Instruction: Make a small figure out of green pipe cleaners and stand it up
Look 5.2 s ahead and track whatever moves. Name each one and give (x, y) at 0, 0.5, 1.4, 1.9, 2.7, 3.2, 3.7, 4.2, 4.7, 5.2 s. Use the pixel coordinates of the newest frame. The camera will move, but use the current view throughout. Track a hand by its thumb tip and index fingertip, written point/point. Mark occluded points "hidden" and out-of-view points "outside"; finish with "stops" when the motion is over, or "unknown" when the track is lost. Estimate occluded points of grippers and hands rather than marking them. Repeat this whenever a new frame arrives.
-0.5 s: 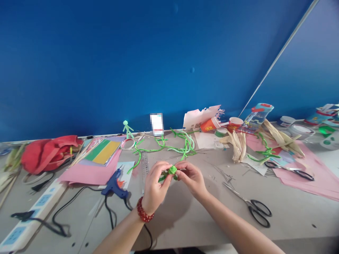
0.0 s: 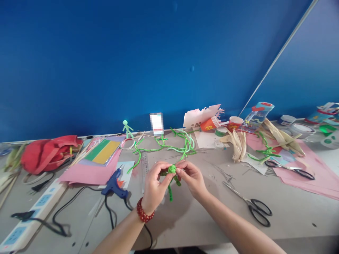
green pipe cleaner figure: (172, 174) (173, 173) (135, 131) (141, 132) (169, 170) (175, 161) (175, 161) (171, 158) (134, 127) (157, 141)
left hand: (173, 172)/(172, 167) (171, 169)/(169, 160) (135, 130)/(133, 121) (141, 131)/(139, 124) (173, 160)/(172, 162) (173, 160)/(173, 152) (172, 157)/(173, 150) (168, 154)/(169, 149) (134, 123)/(133, 124) (154, 135)/(153, 136)
right hand: (177, 170)/(177, 171) (179, 168)/(176, 163) (172, 171)/(170, 168) (172, 171)/(170, 170) (173, 180)/(172, 176) (175, 167)/(177, 172) (174, 168)/(176, 173) (176, 167)/(175, 166) (177, 164)/(175, 164) (178, 165)/(176, 158)

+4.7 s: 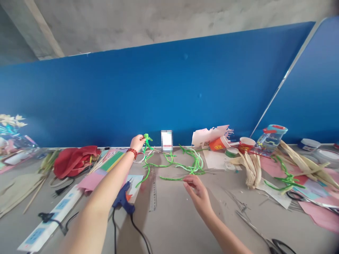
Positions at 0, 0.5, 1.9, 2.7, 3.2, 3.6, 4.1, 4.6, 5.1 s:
green pipe cleaner figure: (147, 142) (167, 156) (176, 168) (149, 141) stops
left hand: (148, 138)/(147, 139) (164, 150)/(163, 152) (174, 165)/(174, 165) (148, 137)/(147, 135) unknown
right hand: (186, 183)/(183, 182) (186, 184)/(184, 176) (182, 185)/(178, 193) (180, 190)/(178, 191) (179, 193)/(177, 195) (179, 194)/(177, 199) (179, 196)/(177, 201) stops

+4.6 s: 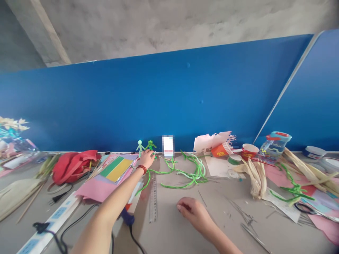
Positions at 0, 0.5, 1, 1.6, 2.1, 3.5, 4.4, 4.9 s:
pair of long green pipe cleaners: (162, 173) (162, 173) (162, 173) (162, 173) (174, 190) (164, 180) (187, 202) (171, 222)
left hand: (153, 155)/(154, 152) (152, 156)/(153, 153) (154, 154)/(152, 152) (157, 173)/(159, 175) (174, 196)/(173, 202) (166, 189)/(168, 191) (187, 202)/(190, 201) (169, 183)/(171, 192)
right hand: (181, 207)/(179, 212) (180, 208)/(178, 212) (180, 207)/(179, 211) (180, 205)/(180, 212) (182, 194)/(178, 194) (193, 176)/(190, 180) (184, 197)/(190, 205) (174, 218)/(183, 228)

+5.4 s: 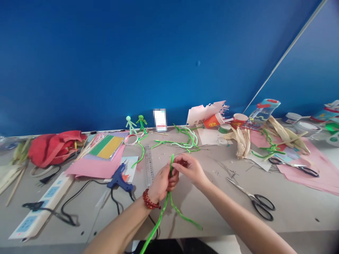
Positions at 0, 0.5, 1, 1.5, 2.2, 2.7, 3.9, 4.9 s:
pair of long green pipe cleaners: (169, 195) (171, 198) (169, 201) (173, 188) (178, 169) (191, 157) (181, 169) (175, 165)
left hand: (171, 159)/(172, 174) (177, 167)/(179, 179) (180, 170)/(178, 183) (182, 169)/(181, 179) (179, 166)/(179, 175) (185, 174)/(182, 184) (180, 171)/(179, 175) (175, 166)/(176, 169)
right hand: (173, 165)/(174, 166) (176, 163)/(177, 169) (177, 166)/(178, 173) (188, 151)/(186, 156) (178, 165)/(175, 164) (192, 149)/(190, 153) (179, 162)/(177, 161) (178, 165)/(175, 168)

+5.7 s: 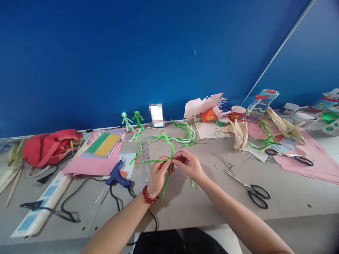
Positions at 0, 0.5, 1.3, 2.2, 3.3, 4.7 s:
pair of long green pipe cleaners: (172, 160) (172, 163) (172, 162) (175, 163) (175, 167) (175, 161)
left hand: (171, 160)/(173, 168) (172, 160)/(173, 168) (173, 162)/(170, 165) (174, 164)/(177, 169) (173, 167)/(174, 167) (172, 164)/(174, 169)
right hand: (173, 161)/(173, 161) (174, 162)/(174, 163) (177, 167)/(171, 162) (177, 159)/(179, 163) (180, 174)/(176, 161) (176, 160)/(180, 163)

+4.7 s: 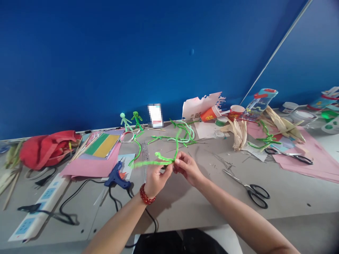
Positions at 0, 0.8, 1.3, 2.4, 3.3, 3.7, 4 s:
left hand: (172, 165)/(173, 170) (172, 168)/(178, 162) (169, 162)/(173, 162) (172, 162)/(173, 165) (170, 161)/(169, 163) (171, 161)/(170, 162) (171, 161)/(170, 165)
right hand: (175, 161)/(179, 164) (177, 165)/(172, 165) (176, 167)/(171, 167) (176, 160)/(179, 161) (178, 155)/(181, 159) (176, 160)/(178, 160) (174, 162)/(175, 160)

